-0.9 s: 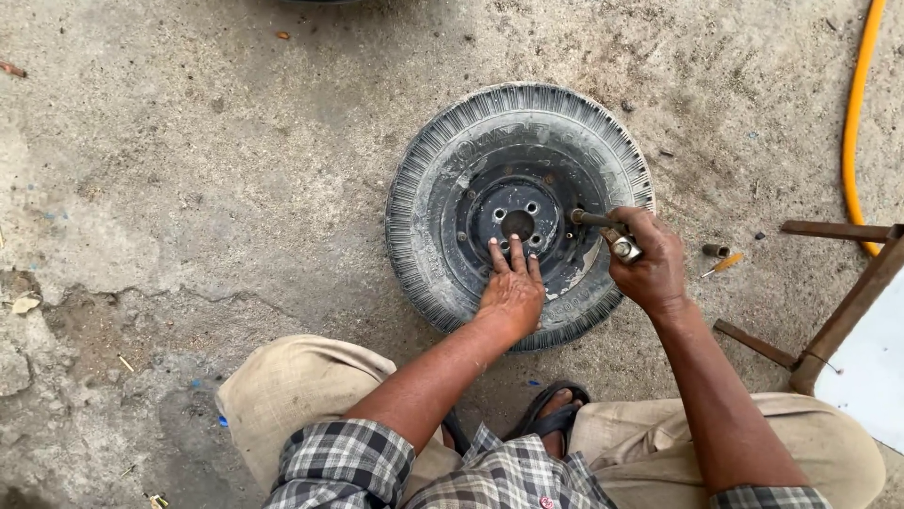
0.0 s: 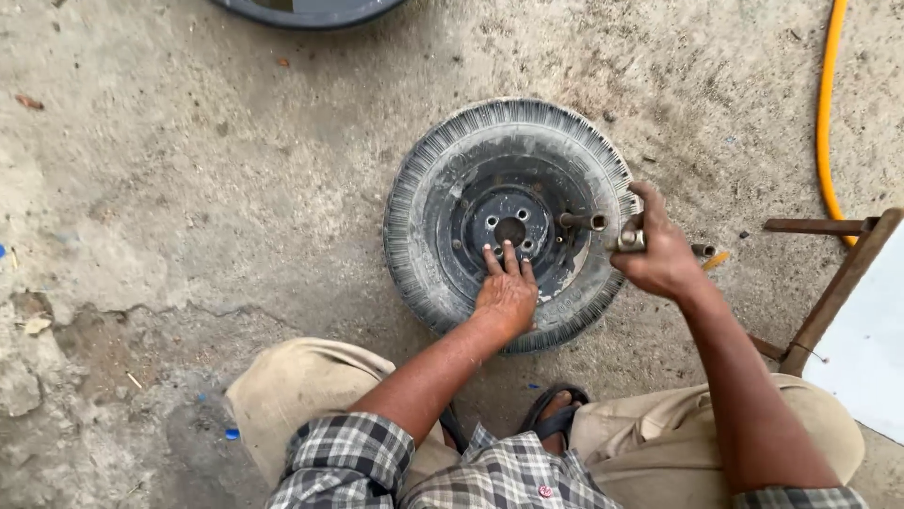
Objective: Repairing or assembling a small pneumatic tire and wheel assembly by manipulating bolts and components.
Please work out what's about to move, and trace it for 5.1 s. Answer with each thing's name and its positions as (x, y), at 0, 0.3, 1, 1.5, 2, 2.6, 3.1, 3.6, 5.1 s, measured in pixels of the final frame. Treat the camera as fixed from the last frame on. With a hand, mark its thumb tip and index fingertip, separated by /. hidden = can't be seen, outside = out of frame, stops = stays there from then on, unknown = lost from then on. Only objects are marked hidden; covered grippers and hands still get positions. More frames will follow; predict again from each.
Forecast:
long-handled metal wrench: (633, 240) (624, 234) (707, 249) (706, 263) (711, 243) (761, 220) (761, 220) (761, 220) (679, 81)
dark tubular socket extension: (582, 221) (582, 221) (577, 232) (576, 235) (574, 233) (604, 218) (604, 218) (604, 218) hidden
left hand: (533, 328)/(520, 258) (520, 316)/(519, 261) (518, 314)/(521, 268) (522, 309)/(526, 263) (546, 290)/(533, 282) (482, 206)/(439, 145) (478, 202)/(429, 125) (469, 186)/(426, 115) (613, 193)/(602, 188)
right hand: (623, 257)/(636, 184) (622, 257)/(615, 191) (638, 238)/(597, 203) (630, 242)/(597, 225) (622, 238)/(587, 230) (641, 269)/(642, 195) unknown

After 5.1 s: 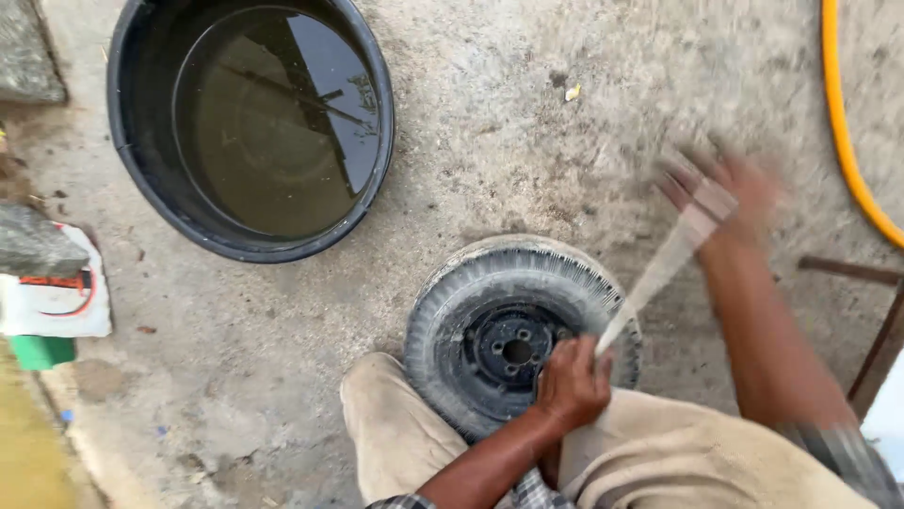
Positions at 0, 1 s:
long-handled metal wrench: (654, 279) (547, 275)
left hand: (614, 366)/(604, 357) (539, 215)/(517, 208)
right hand: (736, 178)/(704, 174) (567, 356)/(564, 284)

